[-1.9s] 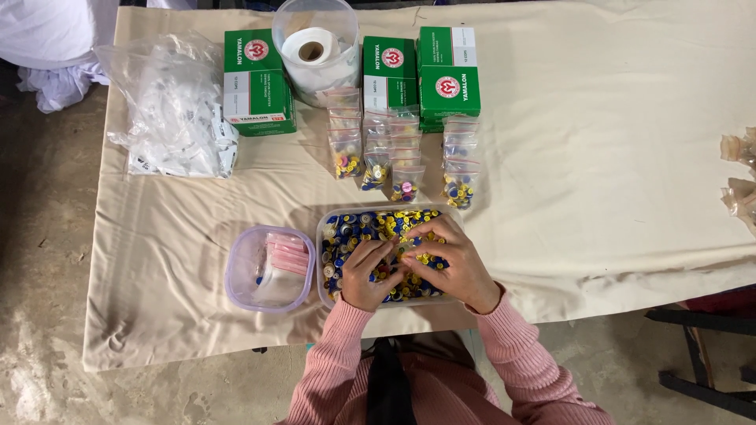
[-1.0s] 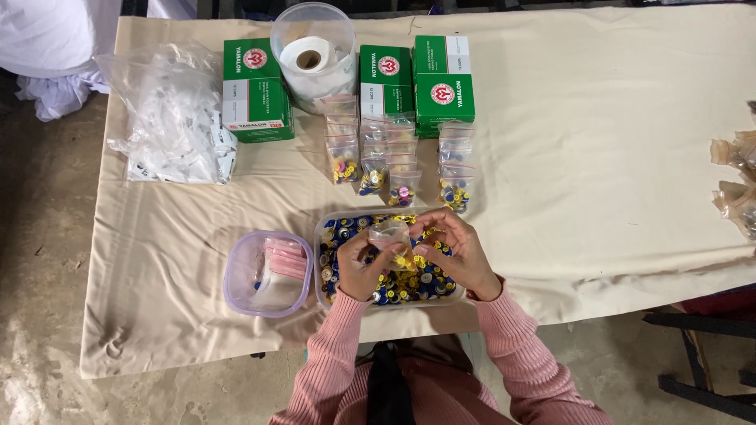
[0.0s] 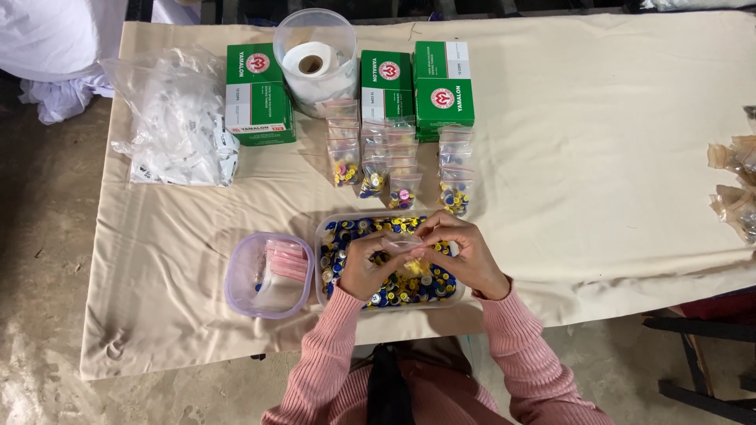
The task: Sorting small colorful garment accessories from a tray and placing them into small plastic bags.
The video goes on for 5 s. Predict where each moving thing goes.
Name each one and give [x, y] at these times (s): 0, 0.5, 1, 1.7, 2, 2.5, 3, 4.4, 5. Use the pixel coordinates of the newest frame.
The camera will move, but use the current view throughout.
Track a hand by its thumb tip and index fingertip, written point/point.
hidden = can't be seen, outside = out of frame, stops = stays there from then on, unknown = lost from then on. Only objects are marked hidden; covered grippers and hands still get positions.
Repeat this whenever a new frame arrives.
small clear zip bag of buttons: [409, 255] [408, 238] [343, 173] [343, 180] stops
small clear zip bag: hidden hidden hidden hidden hidden hidden [287, 256] [385, 274] [400, 276]
left hand: [416, 250]/[417, 247] [397, 231]/[401, 238] [334, 168]/[334, 165] [332, 177]/[329, 170] [305, 169]/[299, 156] [281, 279]/[273, 274] [259, 284]/[256, 275] [410, 295]/[403, 305] [370, 277]/[375, 273]
right hand: [414, 247]/[416, 251] [422, 223]/[421, 225] [434, 225]/[429, 219] [428, 235]/[422, 232] [427, 245]/[422, 242] [442, 259]/[436, 254] [441, 271]/[435, 262] [410, 287]/[403, 279] [417, 283]/[420, 276]

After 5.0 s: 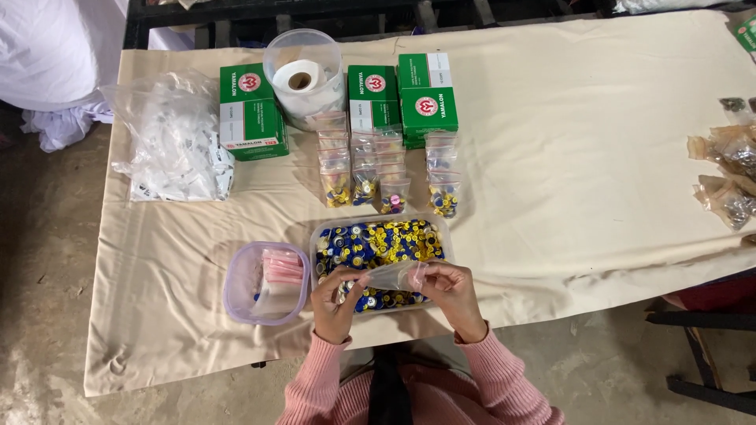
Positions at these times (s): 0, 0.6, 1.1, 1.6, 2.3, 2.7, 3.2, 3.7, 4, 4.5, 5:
small clear zip bag: [393, 276] [395, 261] [363, 241] [372, 244] [388, 254] [389, 255] [387, 256] [381, 251] [382, 251] [389, 251] [389, 256]
left hand: [364, 278]/[369, 274] [392, 269]/[399, 257] [376, 245]/[353, 227] [385, 249]/[366, 228] [400, 261]/[388, 236] [400, 259]/[389, 236] [401, 262]/[388, 240] [395, 256]/[380, 235] [396, 256]/[381, 236] [400, 258]/[386, 235] [399, 259]/[389, 240]
right hand: [410, 282]/[414, 275] [396, 267]/[401, 258] [369, 287]/[376, 282] [388, 278]/[391, 272] [401, 253]/[399, 247] [401, 253]/[397, 249] [398, 250]/[393, 239] [403, 281]/[406, 281] [395, 283]/[396, 278] [413, 254]/[409, 246] [402, 251]/[401, 240]

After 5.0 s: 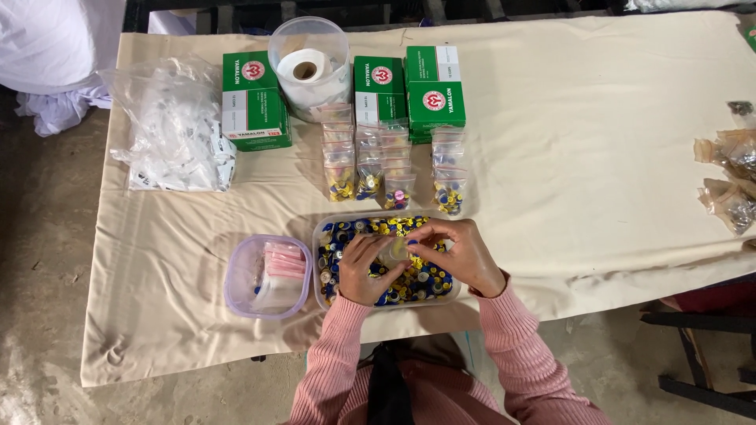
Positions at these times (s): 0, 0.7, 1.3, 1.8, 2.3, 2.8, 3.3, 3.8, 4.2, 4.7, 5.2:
right hand: [408, 247]/[407, 236] [405, 242]/[401, 239] [401, 247]/[400, 235] [402, 268]/[406, 262] [395, 270]/[403, 269] [419, 243]/[416, 236] [410, 252]/[408, 241] [404, 247]/[398, 237] [412, 257]/[412, 255] [396, 274]/[401, 265] [418, 243]/[417, 237]

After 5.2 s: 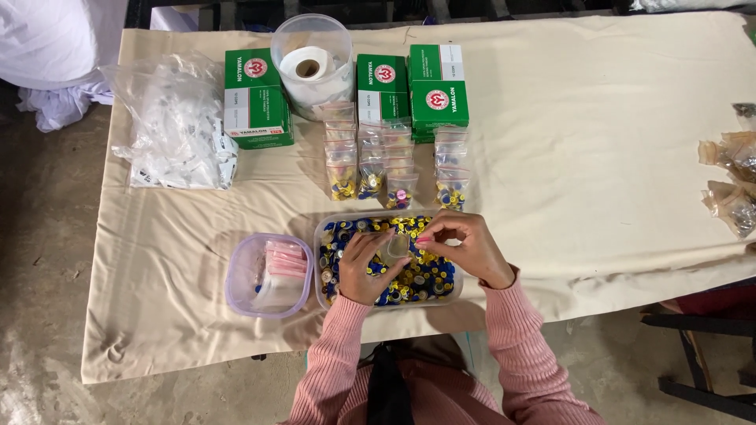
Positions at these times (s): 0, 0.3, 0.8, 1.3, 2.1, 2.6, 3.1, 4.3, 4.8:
right hand: [419, 243]/[419, 238] [402, 245]/[401, 240] [404, 245]/[404, 240] [422, 242]/[418, 237] [416, 271]/[420, 274] [411, 245]/[408, 238] [408, 246]/[406, 246] [416, 235]/[415, 226] [410, 241]/[406, 232]

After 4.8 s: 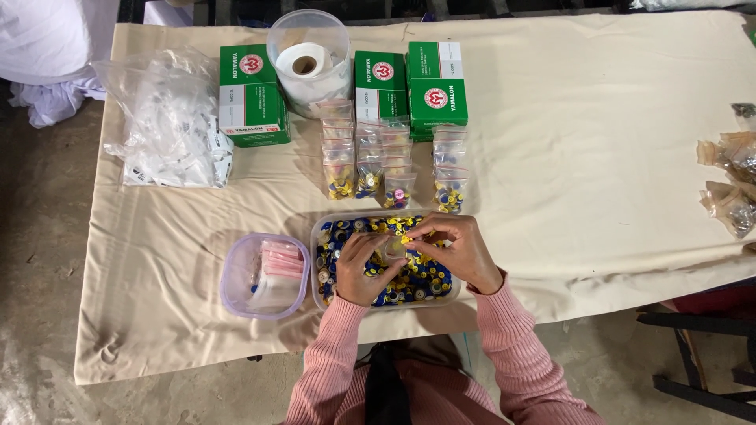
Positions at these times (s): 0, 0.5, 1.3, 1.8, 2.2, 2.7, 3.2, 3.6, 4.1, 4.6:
right hand: [408, 243]/[404, 233] [406, 244]/[405, 236] [404, 253]/[401, 243] [392, 239]/[393, 228] [413, 232]/[411, 232] [409, 238]/[411, 234] [411, 244]/[413, 249] [418, 232]/[419, 224] [406, 241]/[404, 233] [405, 243]/[401, 229]

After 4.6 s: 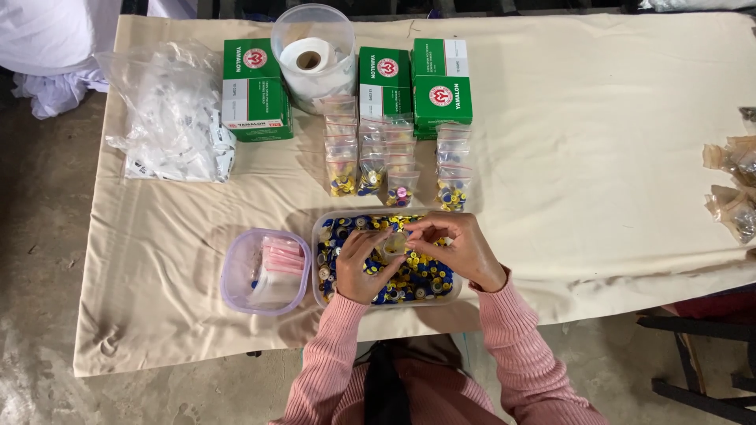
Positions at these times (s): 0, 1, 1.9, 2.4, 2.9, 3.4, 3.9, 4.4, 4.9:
right hand: [407, 242]/[403, 228] [414, 256]/[413, 249] [406, 235]/[406, 231] [397, 234]/[396, 230] [403, 238]/[401, 230] [416, 266]/[418, 259] [411, 269]/[413, 268] [418, 235]/[416, 227] [410, 239]/[406, 235]

